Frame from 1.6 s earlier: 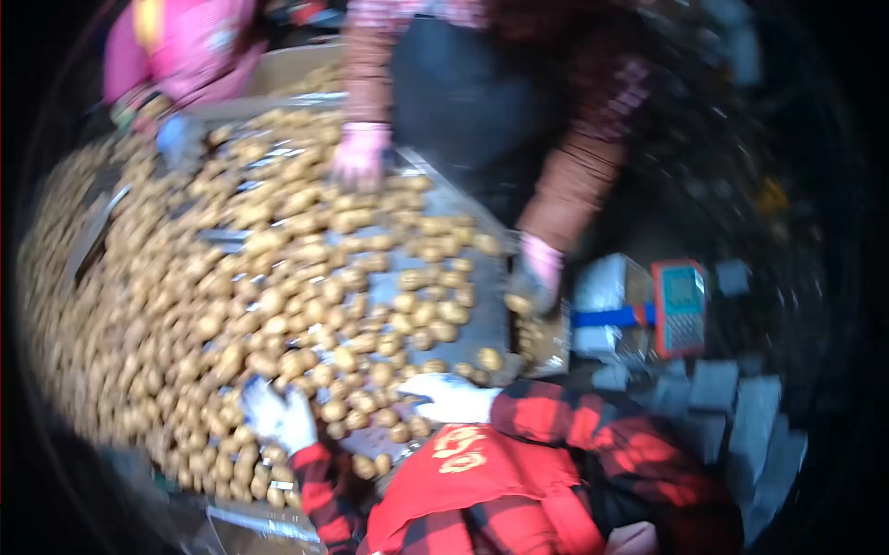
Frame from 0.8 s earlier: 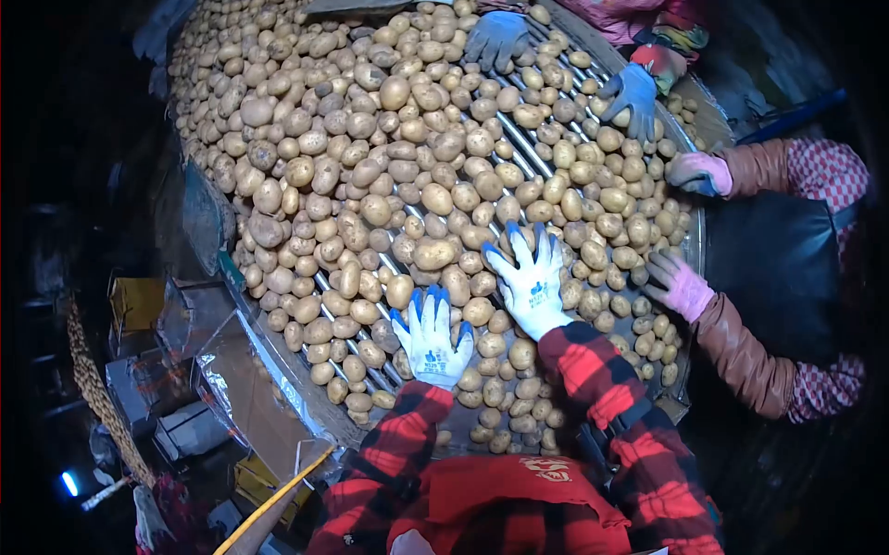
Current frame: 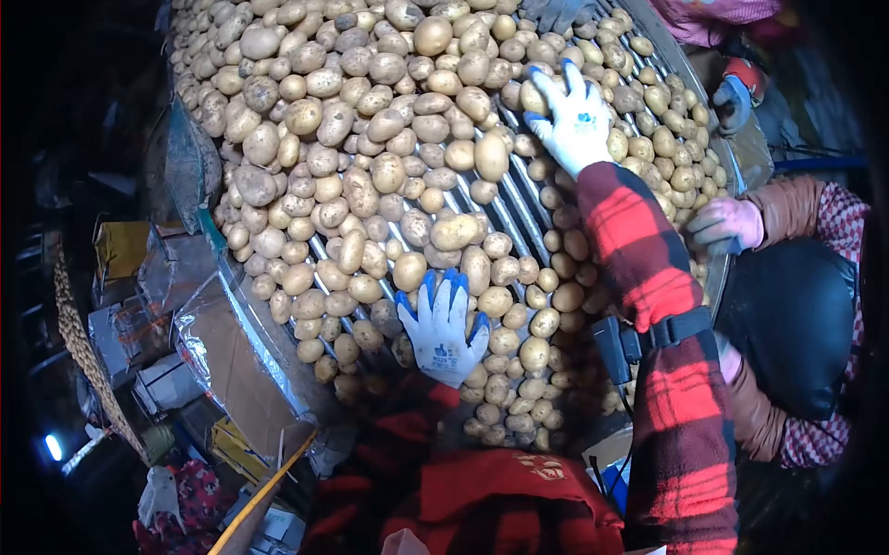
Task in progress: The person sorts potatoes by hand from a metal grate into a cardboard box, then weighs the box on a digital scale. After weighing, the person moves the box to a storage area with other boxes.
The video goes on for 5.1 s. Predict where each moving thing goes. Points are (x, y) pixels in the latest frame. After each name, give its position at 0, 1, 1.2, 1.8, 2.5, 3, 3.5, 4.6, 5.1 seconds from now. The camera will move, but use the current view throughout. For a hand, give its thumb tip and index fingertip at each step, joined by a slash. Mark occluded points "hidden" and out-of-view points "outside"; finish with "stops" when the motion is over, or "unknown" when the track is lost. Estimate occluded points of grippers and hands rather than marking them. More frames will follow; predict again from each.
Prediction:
small yellow potato: hidden hidden (454, 197) (476, 341) (442, 290) (393, 325) (384, 342) (371, 390) (439, 387)
left hand: (480, 320)/(460, 279) (483, 327)/(467, 289) (484, 319)/(465, 279) (474, 327)/(490, 293) (464, 293)/(466, 266) (412, 312)/(405, 273) (399, 330)/(406, 301) (380, 371)/(382, 340) (454, 371)/(449, 326)
right hand: (533, 116)/(534, 73) (437, 207)/(440, 198) (461, 200)/(463, 207) (498, 370)/(507, 325) (525, 402)/(532, 371) (530, 367)/(536, 336) (509, 196)/(494, 167) (410, 308)/(419, 284) (524, 393)/(507, 362)

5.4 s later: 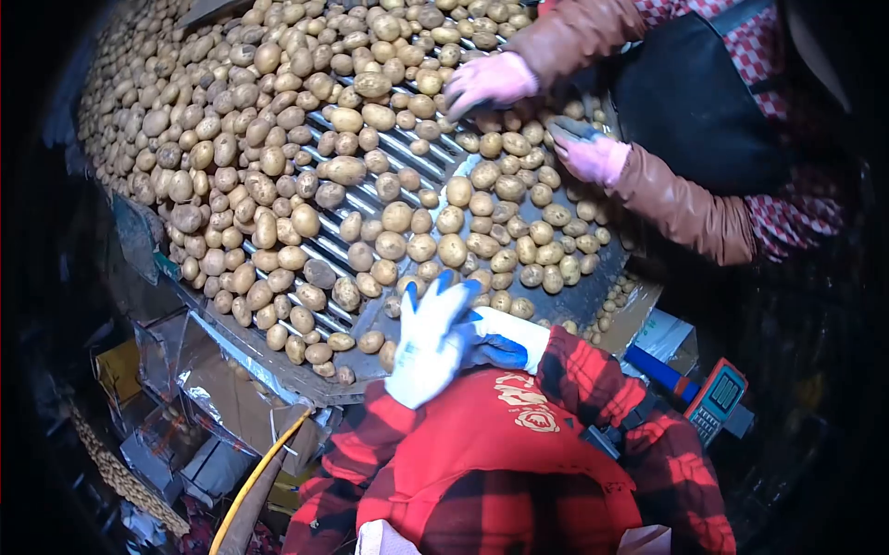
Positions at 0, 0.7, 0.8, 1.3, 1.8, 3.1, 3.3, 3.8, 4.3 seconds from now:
small yellow potato: hidden hidden hidden hidden hidden (432, 292) (537, 332) hidden hidden
small yellow potato: hidden hidden hidden hidden hidden (503, 287) (524, 294) (611, 361) hidden
left hand: (462, 327)/(462, 286) (471, 367)/(474, 343) (464, 369)/(466, 345) (433, 335)/(432, 311) (425, 365)/(424, 341) (433, 316)/(420, 288) (532, 371)/(546, 335) (534, 352)/(550, 330) (512, 353)/(527, 330)
right hand: (458, 333)/(435, 309) (622, 338)/(627, 324) (605, 347)/(612, 328) (563, 345)/(564, 321) (444, 218)/(426, 197) (508, 278)/(468, 286) (533, 309)/(510, 303) (616, 350)/(611, 341) (613, 361)/(610, 358)

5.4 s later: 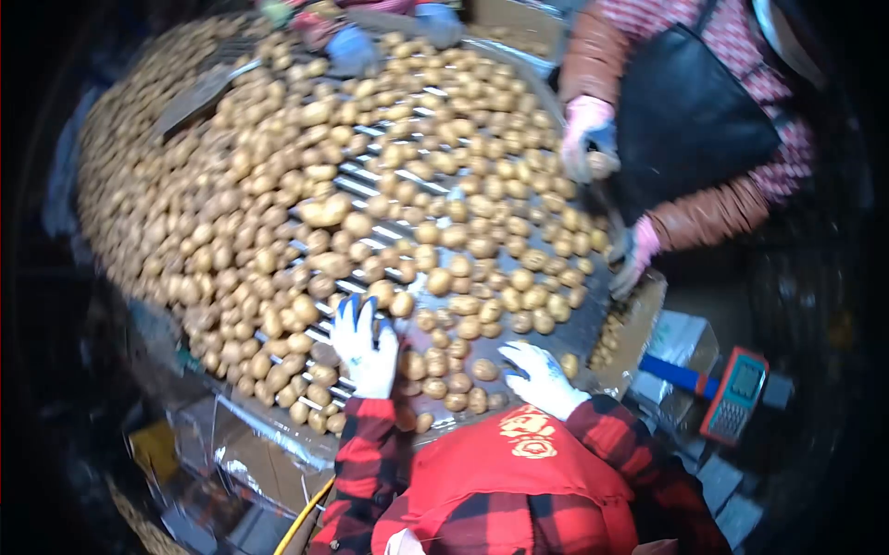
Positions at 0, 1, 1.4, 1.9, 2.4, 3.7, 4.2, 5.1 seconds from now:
small yellow potato: hidden hidden hidden (386, 147) (395, 234) (385, 241) (393, 245) (460, 341)
left hand: (383, 327)/(370, 302) (381, 324)/(364, 302) (381, 324)/(365, 302) (366, 320)/(353, 295) (311, 161)/(285, 144) (313, 167)/(311, 166) (337, 126)/(313, 109) (349, 274)/(334, 243)
right hand: (506, 379)/(501, 351) (341, 257)/(322, 224) (400, 150)/(403, 150) (392, 128)/(370, 142) (394, 217)/(385, 223) (384, 224)/(376, 237) (392, 239)/(385, 243) (457, 334)/(447, 348)

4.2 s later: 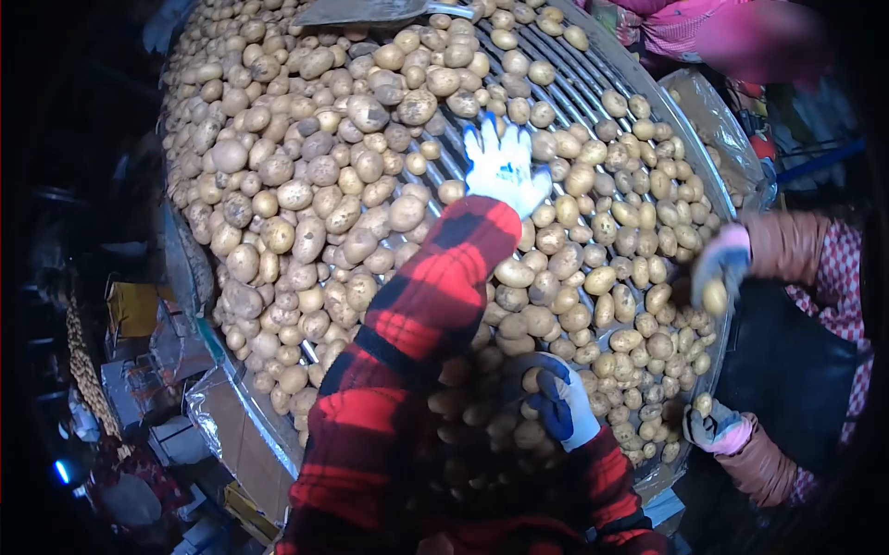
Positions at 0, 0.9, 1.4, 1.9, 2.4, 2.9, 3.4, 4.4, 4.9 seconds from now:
small yellow potato: (532, 379) (539, 514) (591, 550) (578, 553) outside outside hidden hidden hidden
small yellow potato: hidden hidden hidden hidden (565, 465) outside hidden hidden hidden
left hand: (542, 175)/(524, 130) (469, 389)/(476, 352) (480, 419)/(486, 392) (498, 200)/(503, 192) (535, 468)/(574, 452) outside/(557, 547) outside (614, 536)/(635, 524) (647, 491)/(670, 478)
right hand: (538, 377)/(521, 364) (544, 515)/(520, 506) (598, 538)/(589, 537) (577, 550)/(573, 539) (564, 550)/(560, 511) outside/(576, 542) outside/(570, 538) (543, 550)/(540, 543) (564, 537)/(548, 528)

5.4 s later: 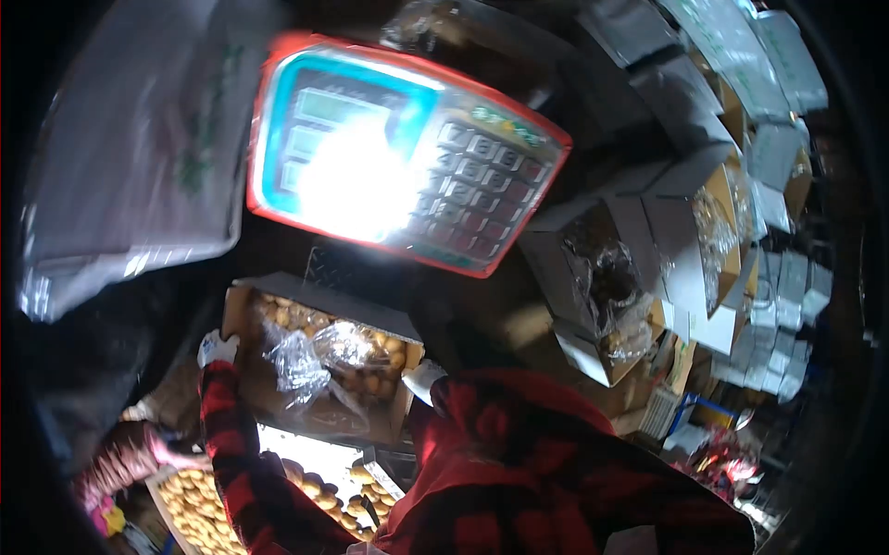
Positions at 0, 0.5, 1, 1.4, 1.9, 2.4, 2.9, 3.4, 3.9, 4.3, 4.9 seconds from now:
cardboard box of potatoes with plastic liner: (322, 358) (351, 363) (525, 348) (644, 326) (680, 295) (665, 285) (627, 268) (623, 270) (616, 248) (616, 248) hidden
left hand: (235, 338)/(219, 331) (246, 345)/(232, 342) (398, 354)/(380, 360) (552, 310)/(534, 313) (637, 251)/(631, 243) (599, 232)/(586, 222) (591, 206)/(576, 200) (601, 233)/(589, 217) (538, 375)/(524, 369) (461, 437)/(441, 431) (425, 523)/(409, 531)
right hand: (403, 369)/(414, 371) (439, 365)/(448, 364) (592, 351)/(594, 358) (652, 367)/(649, 363) (662, 362)/(660, 358) (669, 367)/(666, 368) (637, 332)/(638, 338) (628, 327)/(628, 331) (642, 271)/(640, 270) (575, 268)/(569, 263) (459, 363)/(458, 354)

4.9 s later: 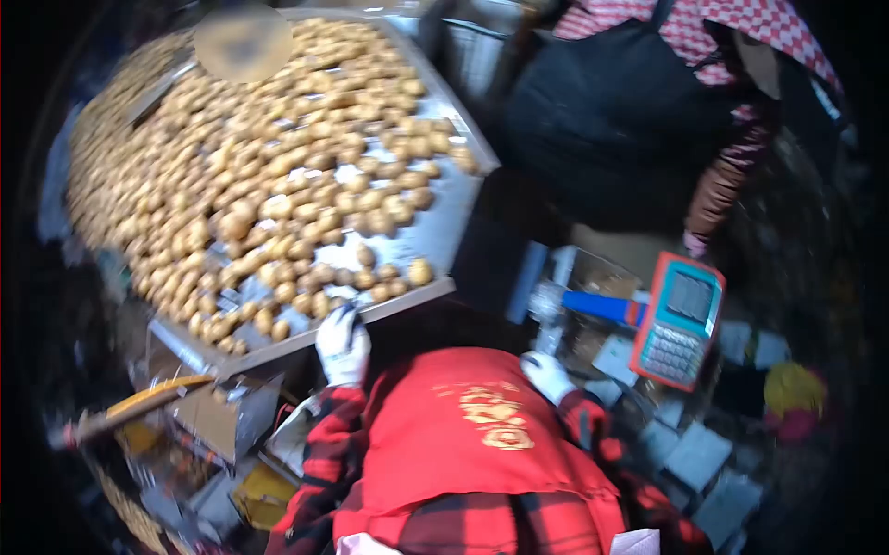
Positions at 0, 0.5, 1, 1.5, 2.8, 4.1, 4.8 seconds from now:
left hand: (358, 328)/(353, 309) (362, 331)/(359, 303) (355, 330)/(352, 307) (262, 320)/(258, 301) (226, 345)/(238, 322) (220, 415)/(224, 397) (250, 321)/(253, 310)
right hand: (523, 364)/(521, 363) (533, 382)/(530, 381) (478, 336)/(476, 323) (249, 264)/(230, 247) (238, 316)/(231, 304) (287, 313)/(272, 294) (254, 248)/(258, 212)

